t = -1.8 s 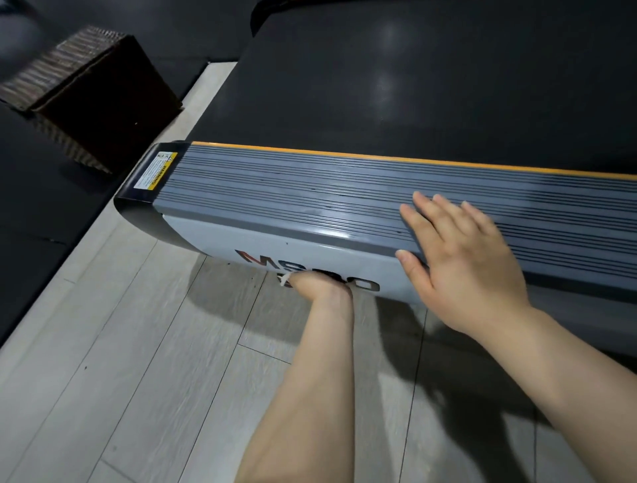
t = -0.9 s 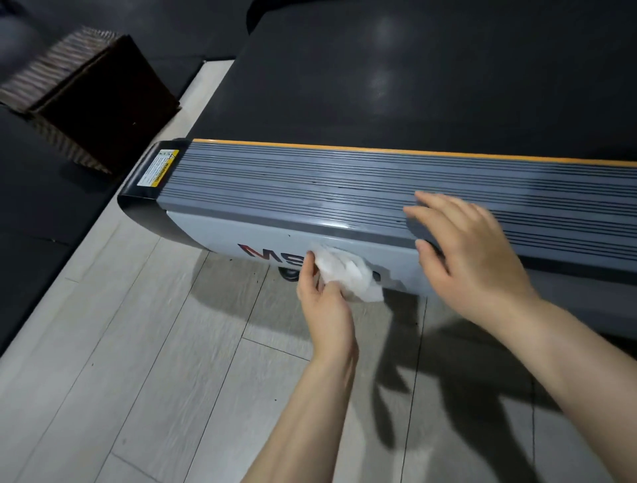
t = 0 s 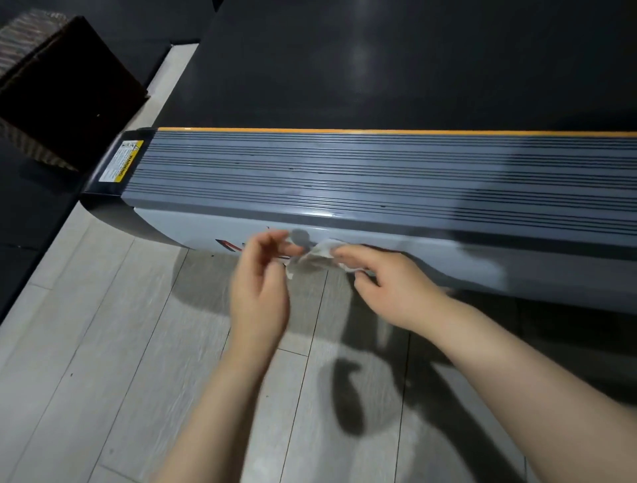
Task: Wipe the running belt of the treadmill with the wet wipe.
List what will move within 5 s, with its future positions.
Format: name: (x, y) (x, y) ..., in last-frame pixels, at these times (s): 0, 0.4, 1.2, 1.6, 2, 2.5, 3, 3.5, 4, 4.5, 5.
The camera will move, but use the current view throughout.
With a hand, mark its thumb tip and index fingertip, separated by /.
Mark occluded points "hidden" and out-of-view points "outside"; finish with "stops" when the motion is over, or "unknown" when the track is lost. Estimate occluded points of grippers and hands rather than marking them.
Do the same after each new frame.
white wet wipe: (318, 255) (337, 255) (405, 287) (392, 251) (412, 244) (447, 260) (495, 291) (548, 289) outside outside outside
left hand: (277, 263)/(292, 232) (351, 196)/(362, 165) (354, 224)/(368, 160) (355, 226)/(370, 159) (352, 227)/(369, 161) (352, 227)/(369, 161) (353, 227)/(370, 160) (397, 223)/(395, 161) outside outside outside
right hand: (360, 270)/(331, 247) (360, 261)/(345, 239) (433, 299)/(401, 289) (421, 285)/(386, 258) (450, 275)/(419, 242) (502, 288)/(460, 256) (553, 319)/(508, 283) (605, 322)/(578, 275) (621, 279)/outside outside outside

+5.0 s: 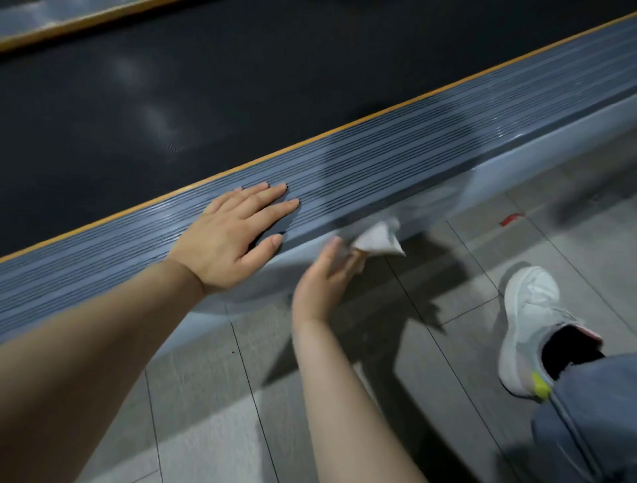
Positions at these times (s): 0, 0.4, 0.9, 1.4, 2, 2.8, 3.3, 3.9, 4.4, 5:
white wet wipe: (378, 240) (405, 217) (435, 222) (465, 223) (469, 226) (237, 326) (97, 388) outside outside outside
left hand: (278, 231)/(293, 199) (274, 225)/(292, 200) (273, 225)/(291, 200) (273, 227)/(289, 202) (271, 227)/(291, 201) outside outside outside outside outside
right hand: (339, 237)/(361, 238) (359, 218)/(392, 222) (393, 215)/(407, 224) (432, 205)/(432, 215) (460, 205)/(437, 206) (233, 325)/(238, 314) (108, 380)/(101, 377) outside outside outside

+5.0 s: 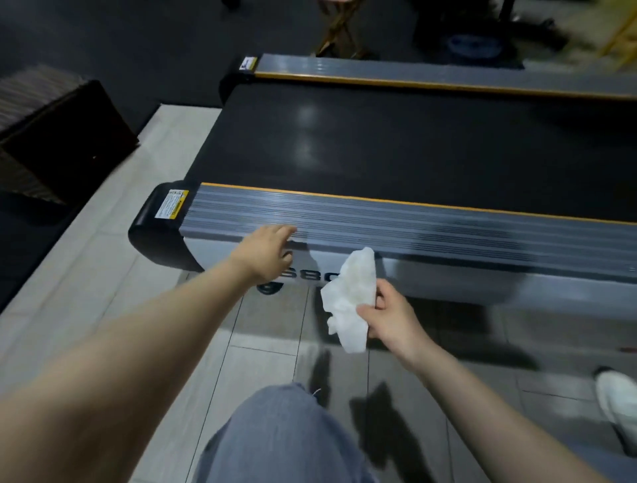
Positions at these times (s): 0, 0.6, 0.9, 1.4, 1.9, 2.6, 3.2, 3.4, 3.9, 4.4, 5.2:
white wet wipe: (350, 298) (397, 288) (454, 257) (584, 245) outside outside outside outside outside outside outside
left hand: (289, 251)/(293, 223) (383, 270)/(388, 274) (452, 255)/(453, 244) (524, 231)/(529, 224) outside (613, 239)/(616, 226) outside outside outside outside outside
right hand: (362, 310)/(355, 287) (414, 275)/(414, 272) (467, 252)/(480, 234) (602, 254)/(614, 255) outside outside outside outside outside outside outside

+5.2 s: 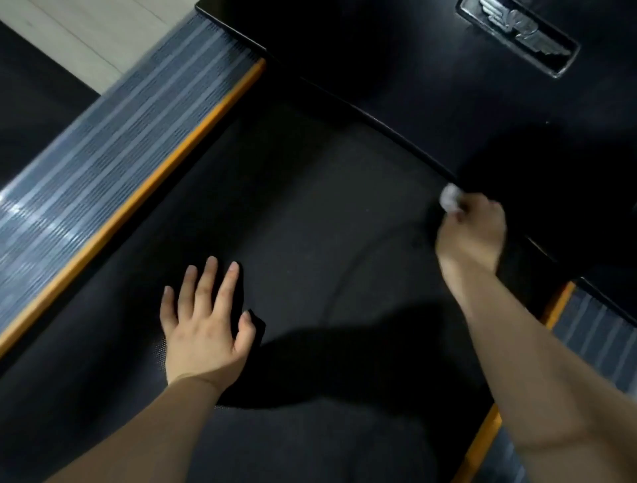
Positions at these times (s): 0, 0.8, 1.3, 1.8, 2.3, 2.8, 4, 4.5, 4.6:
white wet wipe: (452, 198) (444, 216) (467, 244) (294, 193) (372, 204) (505, 289) (235, 162) (483, 336) (467, 291)
right hand: (462, 212)/(460, 202) (449, 224)/(446, 221) (480, 264)/(463, 260) (308, 221)/(290, 219) (366, 225)/(361, 215) (509, 313)/(503, 305) (224, 188)/(220, 185) (476, 366)/(476, 352) (432, 299)/(437, 292)

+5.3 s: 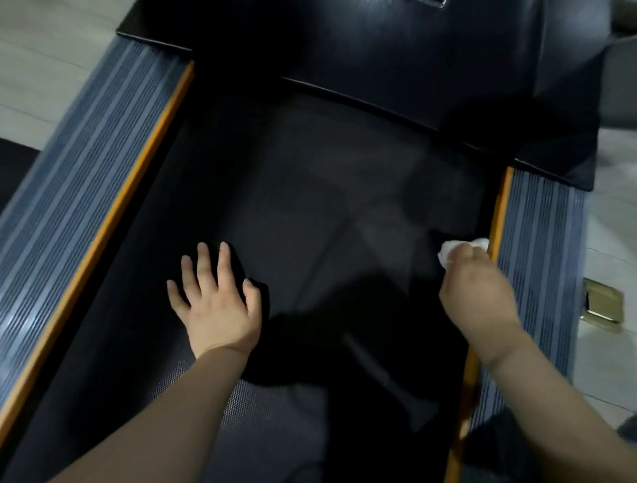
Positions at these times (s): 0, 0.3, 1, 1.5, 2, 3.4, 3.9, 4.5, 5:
white wet wipe: (458, 250) (284, 189) (447, 261) (216, 198) (374, 253) (162, 246) (348, 292) (436, 352) (296, 313)
left hand: (244, 281)/(219, 248) (238, 286)/(219, 251) (202, 323)/(184, 282) (180, 338)/(169, 294) (179, 340)/(169, 294) (178, 340)/(170, 298) (176, 340)/(168, 297) (169, 341)/(166, 302) (142, 442)/(142, 388)
right hand: (456, 277)/(452, 271) (275, 222)/(270, 221) (446, 277)/(445, 266) (194, 223)/(200, 216) (366, 266)/(357, 283) (165, 274)/(165, 272) (320, 303)/(317, 303) (420, 370)/(420, 358) (285, 333)/(287, 327)

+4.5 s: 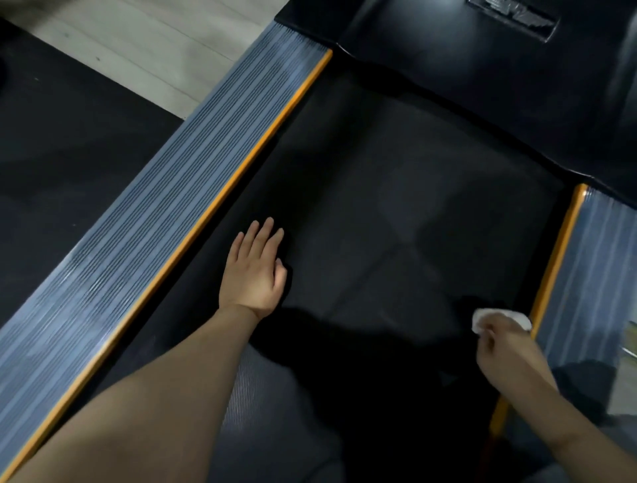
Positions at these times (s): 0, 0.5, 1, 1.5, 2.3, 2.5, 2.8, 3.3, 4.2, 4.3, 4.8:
white wet wipe: (498, 319) (384, 261) (376, 254) (278, 199) (453, 339) (369, 300) (245, 238) (442, 366) (443, 405) (437, 404) (215, 287)
left hand: (278, 260)/(276, 232) (244, 333)/(247, 294) (241, 334)/(244, 302) (239, 334)/(242, 300) (236, 352)/(228, 318) (233, 390)/(220, 348) (228, 387)/(217, 344) stops
right hand: (482, 329)/(479, 325) (372, 274)/(370, 272) (390, 276)/(389, 275) (261, 234)/(262, 229) (449, 358)/(445, 369) (361, 317)/(359, 328) (237, 257)/(226, 243) (453, 397)/(443, 388) (444, 425)/(446, 422) (447, 438)/(438, 433) (226, 293)/(218, 278)

